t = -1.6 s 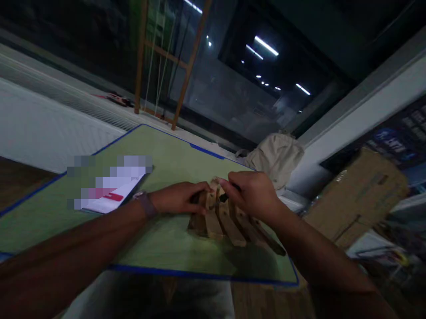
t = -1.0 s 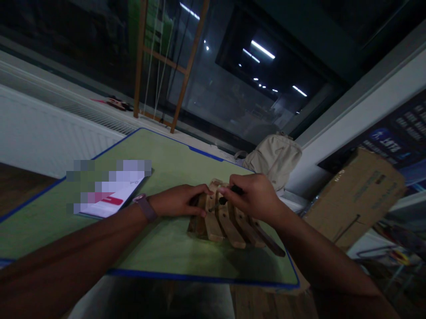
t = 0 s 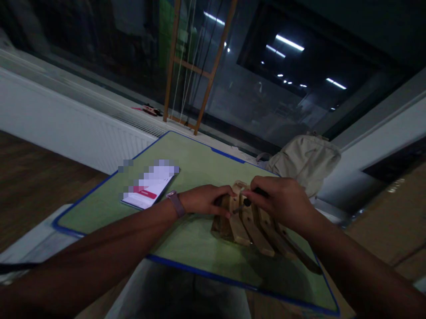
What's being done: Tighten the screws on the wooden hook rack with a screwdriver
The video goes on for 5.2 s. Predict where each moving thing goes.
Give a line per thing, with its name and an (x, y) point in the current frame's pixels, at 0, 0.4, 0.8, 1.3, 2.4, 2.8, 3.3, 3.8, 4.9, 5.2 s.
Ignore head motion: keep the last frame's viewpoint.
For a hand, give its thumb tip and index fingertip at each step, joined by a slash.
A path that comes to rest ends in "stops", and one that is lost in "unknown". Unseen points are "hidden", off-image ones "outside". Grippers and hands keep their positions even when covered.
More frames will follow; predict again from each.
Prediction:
small black-handled screwdriver: (247, 201) (248, 198) (247, 201) (246, 197) (249, 202) (248, 201) (255, 206) (251, 204) (249, 206) (251, 193)
right hand: (242, 192)/(255, 198) (244, 197)/(246, 199) (247, 196)/(243, 199) (238, 198)/(236, 199) (242, 195)/(250, 197) (239, 197)/(246, 195) (243, 209)/(249, 203) (243, 195)/(253, 200) (247, 212)/(241, 205) (239, 195)/(245, 196)

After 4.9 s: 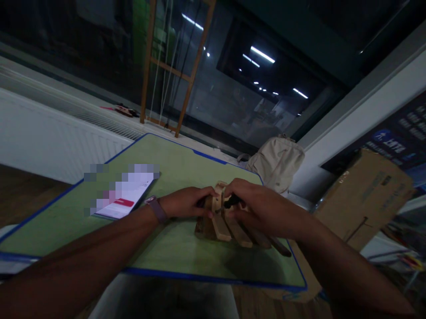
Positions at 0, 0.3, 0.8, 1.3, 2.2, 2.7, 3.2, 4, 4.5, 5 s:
small black-handled screwdriver: (230, 203) (231, 191) (230, 195) (229, 192) (229, 198) (231, 195) (231, 195) (229, 204) (226, 203) (225, 199)
right hand: (228, 209)/(222, 203) (220, 194)/(226, 194) (222, 193)/(230, 194) (217, 192)/(227, 190) (226, 190)/(231, 191) (221, 192)/(231, 194) (222, 197)/(230, 195) (228, 209)/(224, 209) (224, 208)/(219, 208) (220, 204)/(220, 204)

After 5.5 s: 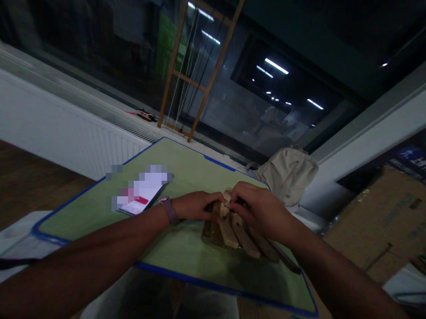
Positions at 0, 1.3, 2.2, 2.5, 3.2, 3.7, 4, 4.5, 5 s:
small black-handled screwdriver: (237, 204) (243, 199) (242, 206) (246, 205) (244, 202) (245, 203) (252, 207) (243, 203) (245, 204)
left hand: (222, 224)/(226, 206) (252, 207)/(241, 196) (244, 197)/(246, 191) (247, 205)/(244, 192) (240, 199)/(246, 186) (241, 199)/(246, 186) (249, 210)/(253, 196) (242, 201)/(244, 187) (242, 200)/(246, 188)
right hand: (232, 206)/(235, 209) (230, 211)/(241, 201) (282, 205)/(281, 209) (276, 210)/(276, 213) (263, 220)/(260, 223) (262, 226)/(256, 223) stops

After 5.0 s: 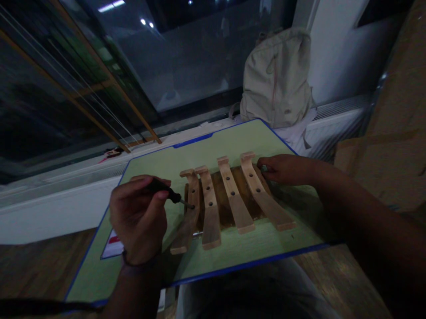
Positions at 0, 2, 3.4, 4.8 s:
left hand: (169, 190)/(146, 181) (166, 190)/(152, 177) (161, 192)/(156, 174) (169, 195)/(157, 178)
right hand: (262, 173)/(259, 173) (261, 171)/(257, 176) (259, 175)/(253, 180) unknown

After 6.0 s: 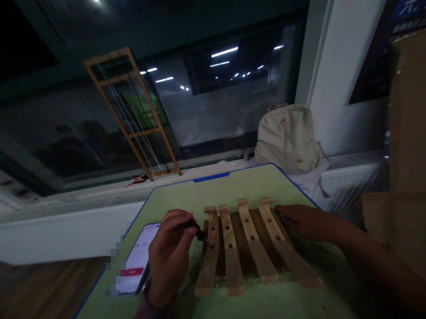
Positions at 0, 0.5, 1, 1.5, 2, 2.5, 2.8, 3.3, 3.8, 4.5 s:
small black-handled screwdriver: (198, 232) (197, 229) (199, 234) (199, 230) (195, 234) (195, 235) (195, 234) (195, 228) stops
left hand: (192, 229)/(190, 218) (188, 223)/(190, 211) (192, 228)/(195, 218) (192, 226)/(193, 215) (192, 228)/(187, 223) (192, 225)/(186, 221) (193, 225)/(189, 219) (194, 222)/(191, 213) (189, 217)/(191, 205) (194, 224)/(186, 213)
right hand: (278, 218)/(274, 222) (279, 218)/(275, 221) (277, 219)/(275, 222) (278, 219)/(273, 222) (279, 222)/(277, 223) (282, 216)/(279, 217) (282, 213)/(278, 213) (283, 213)/(275, 213) (279, 212)/(274, 213) (279, 216)/(276, 209)

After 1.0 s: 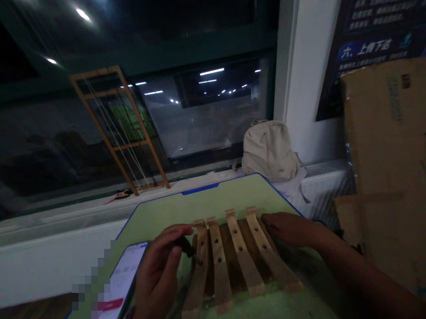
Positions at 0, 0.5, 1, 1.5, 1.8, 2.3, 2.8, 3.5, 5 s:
small black-handled screwdriver: (188, 248) (188, 245) (183, 249) (183, 250) (183, 249) (183, 243) (183, 238) stops
left hand: (180, 243)/(183, 232) (180, 241)/(181, 228) (180, 243)/(175, 238) (180, 239)/(174, 236) (181, 239)/(177, 233) (182, 236)/(179, 227) (177, 231)/(179, 218) (182, 238)/(174, 227) (187, 242)/(183, 223)
right hand: (264, 227)/(263, 230) (265, 227)/(261, 230) (266, 229)/(265, 230) (269, 223)/(266, 225) (268, 220)/(265, 221) (269, 220)/(263, 221) (266, 219)/(262, 221) (266, 223)/(263, 217) unknown

